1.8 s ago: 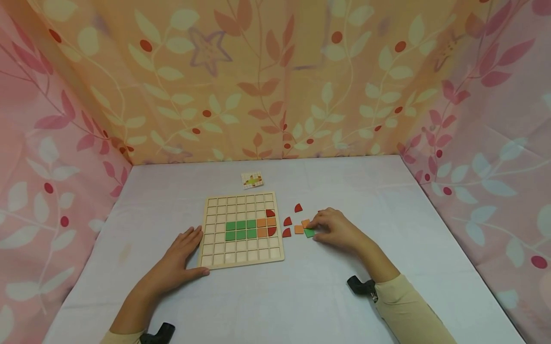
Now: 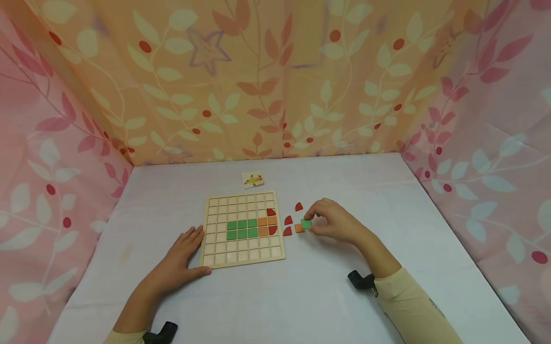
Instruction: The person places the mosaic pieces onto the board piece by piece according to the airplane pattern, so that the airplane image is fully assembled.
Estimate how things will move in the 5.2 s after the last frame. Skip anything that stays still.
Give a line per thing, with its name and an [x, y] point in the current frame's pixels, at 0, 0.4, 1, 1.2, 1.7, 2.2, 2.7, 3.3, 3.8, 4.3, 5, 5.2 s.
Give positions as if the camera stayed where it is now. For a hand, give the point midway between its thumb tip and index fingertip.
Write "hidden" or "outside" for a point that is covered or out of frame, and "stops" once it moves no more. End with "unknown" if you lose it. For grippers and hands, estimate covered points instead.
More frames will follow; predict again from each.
green square tile: [307, 224] [295, 216] [262, 212] [251, 216] [231, 223] [225, 229] [220, 234] stops
right hand: [308, 225] [297, 218] [262, 215] [250, 217] [230, 224] [224, 231] [218, 237] [217, 238] [216, 239] [217, 236] [245, 222] [256, 219]

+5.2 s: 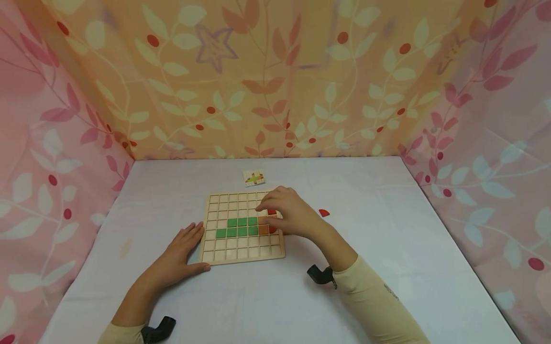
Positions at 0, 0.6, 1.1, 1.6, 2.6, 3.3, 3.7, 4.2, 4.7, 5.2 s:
red quarter-circle tile: [289, 220] [289, 220] [289, 220] [289, 220] [289, 219] [288, 214] [278, 209] [254, 212] [233, 217] [221, 221]
right hand: [259, 218] [280, 214] [286, 217] [287, 219] [286, 222] [285, 216] [275, 214] [251, 214] [229, 219] [217, 222]

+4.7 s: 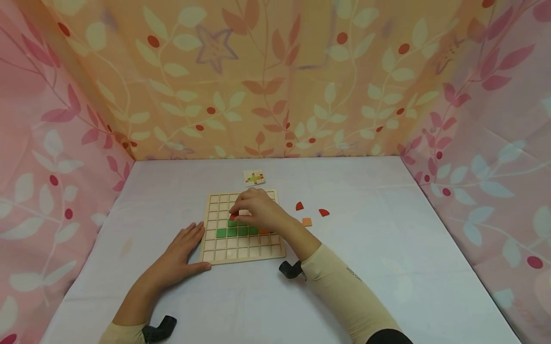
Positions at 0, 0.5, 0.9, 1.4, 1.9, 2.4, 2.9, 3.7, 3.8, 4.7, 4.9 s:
red quarter-circle tile: [233, 217] [222, 221] stops
right hand: [230, 219] [218, 221] [217, 224] [217, 226] [216, 227] [219, 223] [237, 218] [272, 223] [276, 225] [288, 229] [287, 231]

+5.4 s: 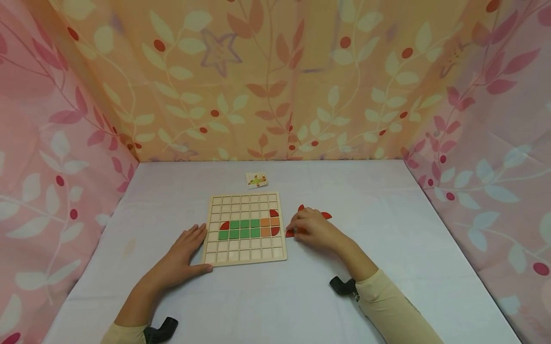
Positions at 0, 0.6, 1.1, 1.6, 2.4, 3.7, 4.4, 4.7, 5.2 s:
red quarter-circle tile: [290, 233] [290, 234] [291, 233] [285, 226] [244, 223] [213, 235] stops
right hand: [290, 235] [290, 235] [290, 234] [285, 228] [243, 224] [210, 235] stops

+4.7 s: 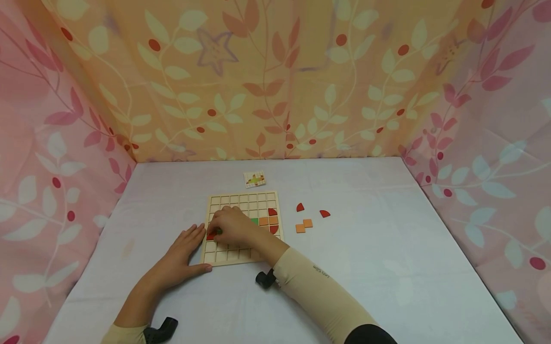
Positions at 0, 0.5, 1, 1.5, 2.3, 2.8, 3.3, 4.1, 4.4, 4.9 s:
right hand: [209, 238] [210, 238] [218, 235] [237, 231] [271, 228] [291, 226] [294, 228] stops

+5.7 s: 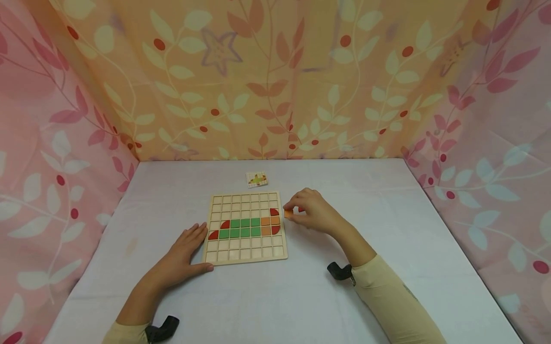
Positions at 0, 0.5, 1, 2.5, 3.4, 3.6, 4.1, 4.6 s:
orange square tile: [289, 214] [269, 208] [250, 211] [245, 215] stops
right hand: [285, 215] [264, 210] [244, 211] [238, 215] [253, 212] [260, 212] [278, 209] [294, 206]

